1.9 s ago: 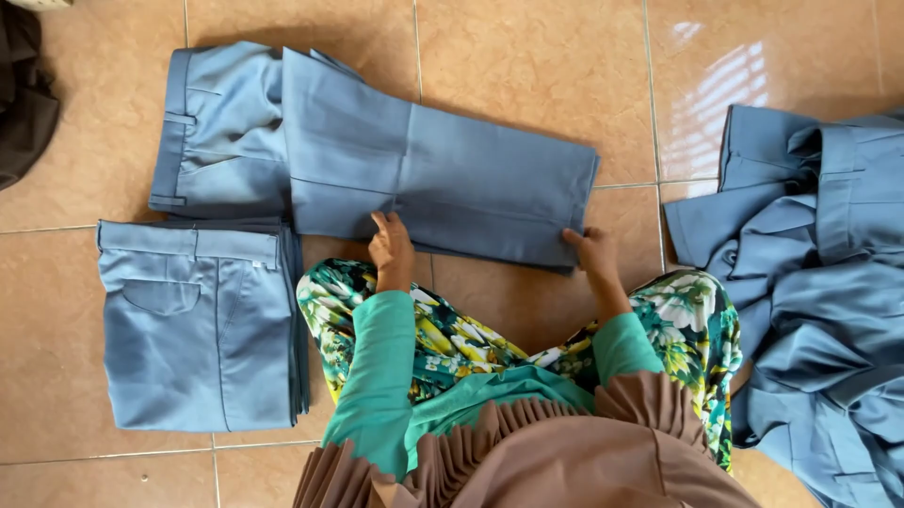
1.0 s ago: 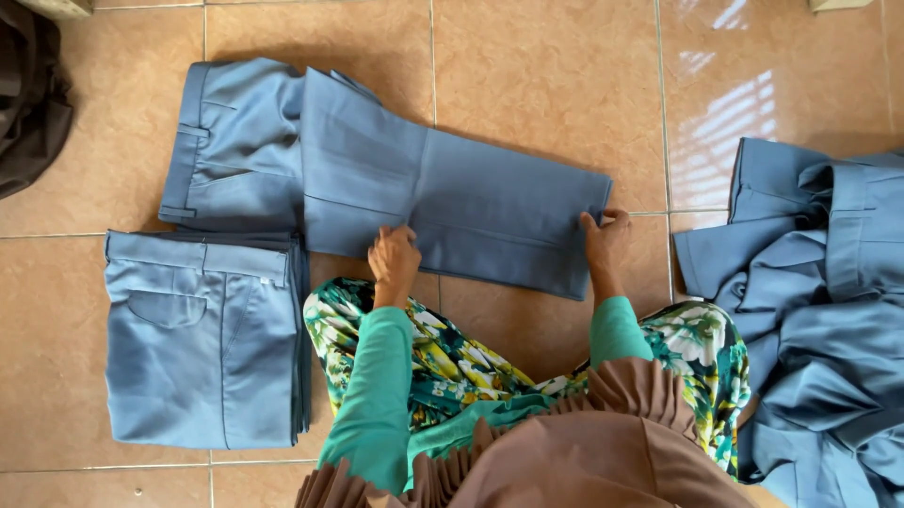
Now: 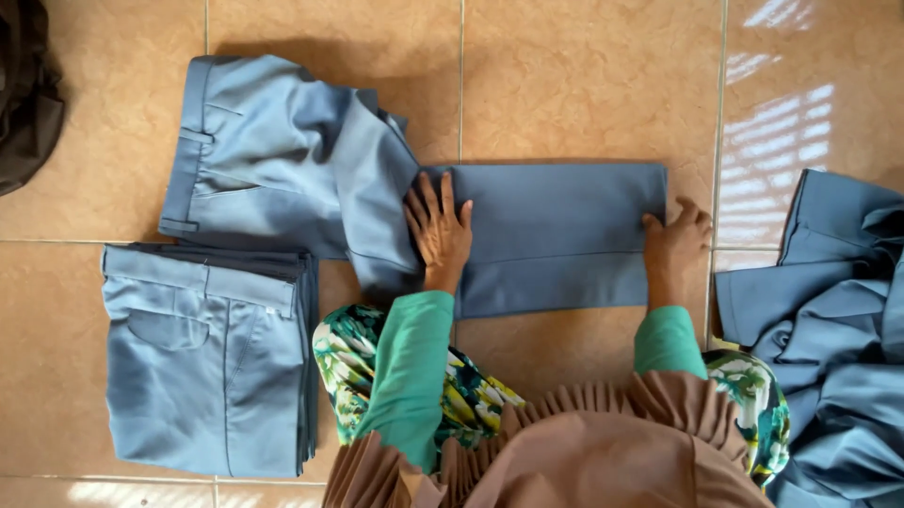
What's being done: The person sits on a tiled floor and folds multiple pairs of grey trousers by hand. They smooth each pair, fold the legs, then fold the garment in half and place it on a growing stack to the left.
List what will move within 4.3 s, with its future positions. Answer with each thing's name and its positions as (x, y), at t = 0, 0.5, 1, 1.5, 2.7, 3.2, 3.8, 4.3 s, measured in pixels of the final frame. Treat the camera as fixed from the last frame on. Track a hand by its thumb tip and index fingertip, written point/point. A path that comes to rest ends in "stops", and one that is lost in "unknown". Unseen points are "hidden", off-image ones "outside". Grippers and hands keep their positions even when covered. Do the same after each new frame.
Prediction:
grey-blue trousers: (395, 212) (399, 210) (407, 214) (408, 218) (587, 241) (491, 198) (477, 212) (476, 209)
left hand: (468, 200)/(444, 173) (460, 191)/(449, 161) (506, 253)/(496, 224) (546, 268)/(539, 237) (676, 285)/(670, 265) (486, 195)/(486, 211) (479, 245)/(472, 237) (545, 216)/(542, 186)
right hand: (647, 219)/(680, 203) (612, 201)/(636, 175) (565, 250)/(583, 222) (553, 261)/(569, 233) (890, 303)/outside (555, 230)/(575, 200) (630, 241)/(646, 213) (590, 218)/(602, 190)

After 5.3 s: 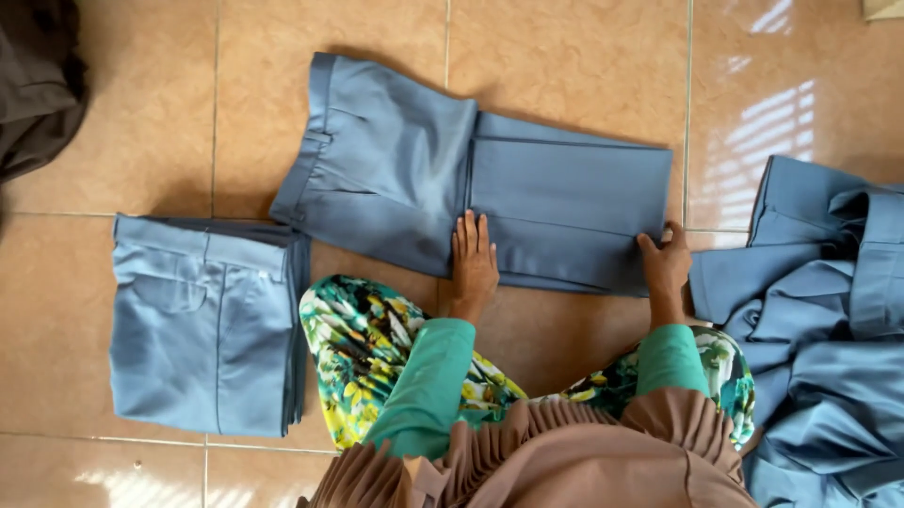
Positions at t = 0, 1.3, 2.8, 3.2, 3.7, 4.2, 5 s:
grey-blue trousers: (470, 190) (502, 197) (508, 210) (510, 205) (509, 205) (504, 222) (482, 205)
left hand: (493, 242)/(482, 214) (450, 205)/(438, 194) (491, 175)/(493, 145) (488, 171)/(471, 138) (442, 241)/(414, 220) (466, 270)/(435, 257) (541, 210)/(525, 196)
right hand: (640, 234)/(671, 219) (526, 254)/(542, 224) (523, 167)/(533, 137) (558, 157)/(580, 128) (578, 241)/(606, 216) (528, 312)/(549, 254) (526, 286)/(544, 265)

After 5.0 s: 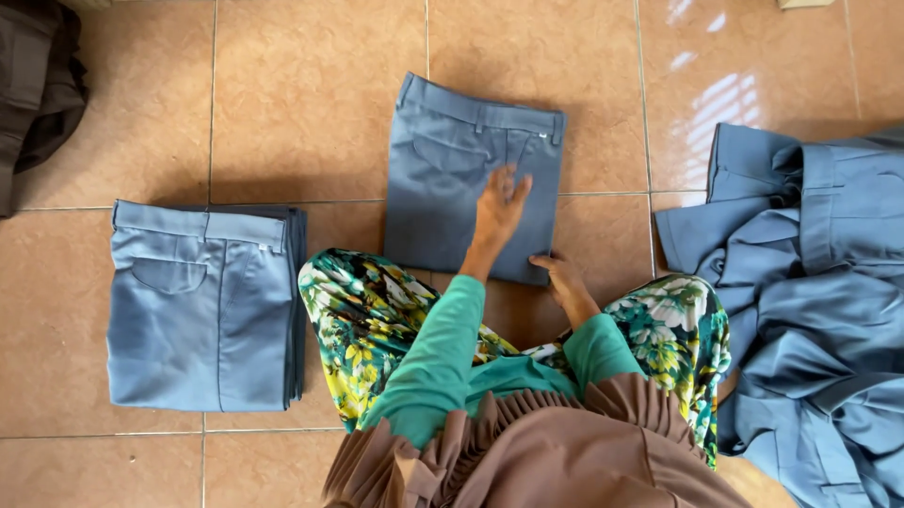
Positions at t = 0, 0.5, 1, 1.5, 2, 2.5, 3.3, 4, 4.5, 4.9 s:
grey-blue trousers: (473, 181) (477, 185) (480, 184) (483, 186) (493, 192) (495, 186) (226, 231) (216, 301) (230, 296) (179, 312)
left hand: (529, 174)/(513, 168) (523, 231)/(524, 201) (412, 178)/(397, 155) (482, 160)/(473, 135) (441, 204)/(411, 206) (442, 197)/(430, 197) (164, 230)/(141, 230) (172, 310)/(150, 312) (172, 319)/(152, 336) (185, 283)/(140, 275)
right hand: (519, 256)/(534, 239) (533, 210)/(546, 184) (527, 190)/(545, 165) (506, 157)/(513, 134) (541, 191)/(569, 174) (547, 184)/(566, 172) (272, 202)/(313, 175) (258, 324)/(288, 280) (301, 290)/(318, 259) (239, 235)/(218, 199)

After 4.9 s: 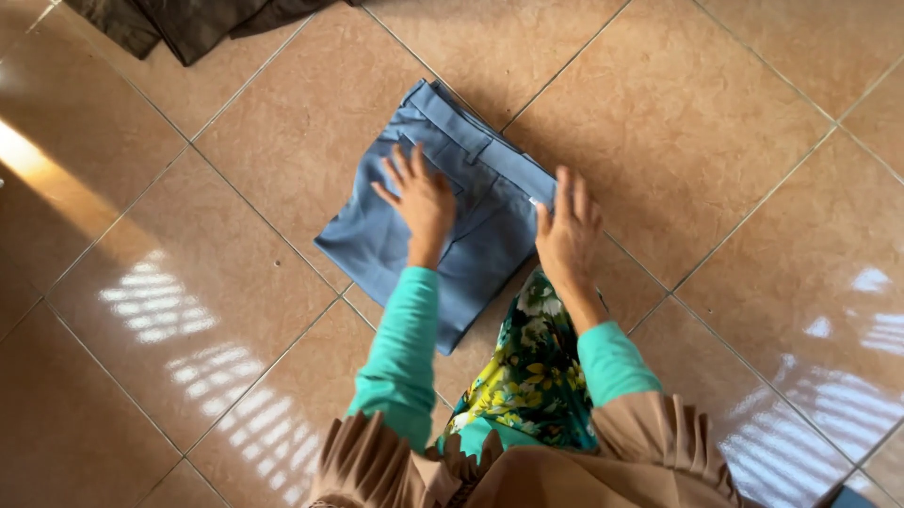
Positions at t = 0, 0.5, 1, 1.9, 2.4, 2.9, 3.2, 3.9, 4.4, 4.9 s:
left hand: (438, 181)/(419, 147) (501, 197)/(483, 170) (530, 197)/(515, 167) (753, 335)/(764, 303) outside outside outside (824, 473)/(838, 488) outside (900, 447)/(830, 386)
right hand: (540, 201)/(564, 167) (511, 210)/(517, 173) (541, 209)/(558, 171) (770, 359)/(821, 353) outside outside outside outside outside outside

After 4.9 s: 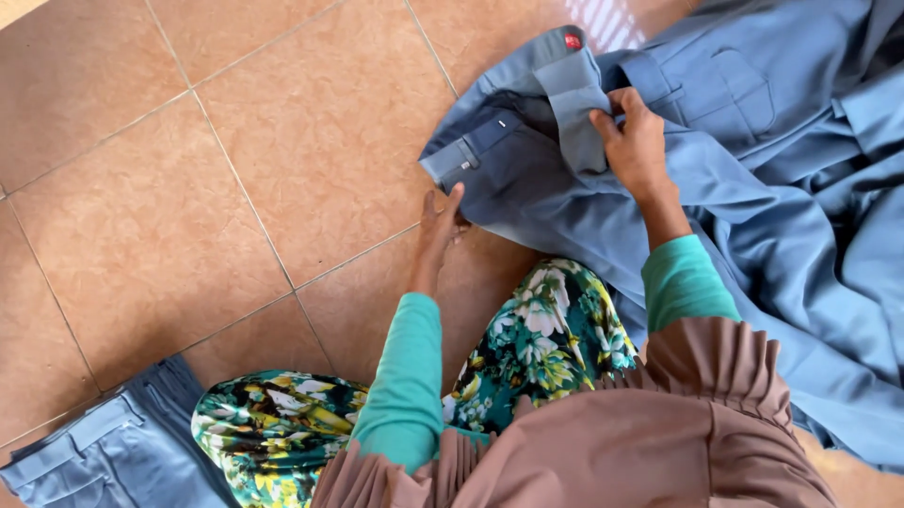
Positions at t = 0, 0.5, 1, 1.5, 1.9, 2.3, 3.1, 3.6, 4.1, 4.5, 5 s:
grey-blue trousers: (678, 233) (667, 210) (605, 243) (545, 237) (401, 241) (338, 279) (268, 269) (277, 282) (280, 282) (303, 282) (308, 275)
left hand: (461, 185)/(432, 187) (474, 148)/(463, 148) (386, 207)/(374, 224) (367, 215)/(361, 221) (239, 283)/(228, 288) (255, 312)/(276, 319) (184, 323)/(213, 305) (345, 300)/(318, 281) (324, 301)/(322, 294) (328, 323)/(331, 321) (327, 251)/(310, 228)
right hand: (597, 113)/(606, 107) (547, 119)/(554, 105) (429, 266)/(425, 227) (434, 263)/(403, 227) (357, 298)/(313, 282) (346, 302)/(310, 287) (382, 313)/(354, 296) (431, 229)/(400, 204) (464, 233)/(457, 228) (505, 319)/(501, 314) (530, 251)/(565, 240)

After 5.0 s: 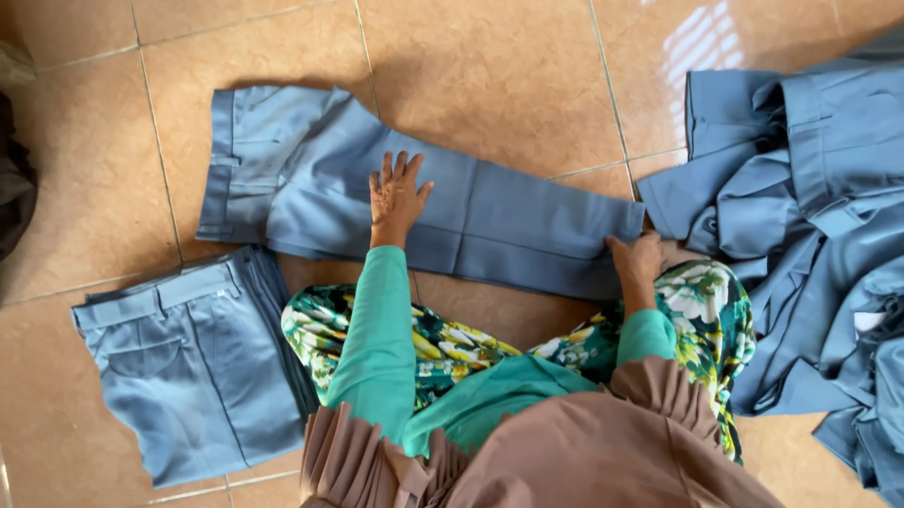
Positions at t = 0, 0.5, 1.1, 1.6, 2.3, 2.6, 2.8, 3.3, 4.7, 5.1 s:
grey-blue trousers: (417, 198) (388, 204) stops
left hand: (431, 183)/(420, 157) (369, 197)/(346, 198) (455, 171)/(440, 142) (433, 184)/(416, 160) (436, 190)/(415, 166) (456, 262)/(455, 255) (456, 256)/(453, 255) (452, 260)/(449, 257) (475, 165)/(466, 136) (466, 192)/(443, 168)
right hand: (610, 239)/(646, 237) (592, 157)/(614, 137) (462, 165)/(466, 138) (592, 165)/(612, 147) (608, 159)/(614, 146) (607, 161)/(616, 149) (607, 163)/(617, 150) (606, 163)/(616, 152) (546, 155)/(548, 128) (591, 173)/(630, 154)

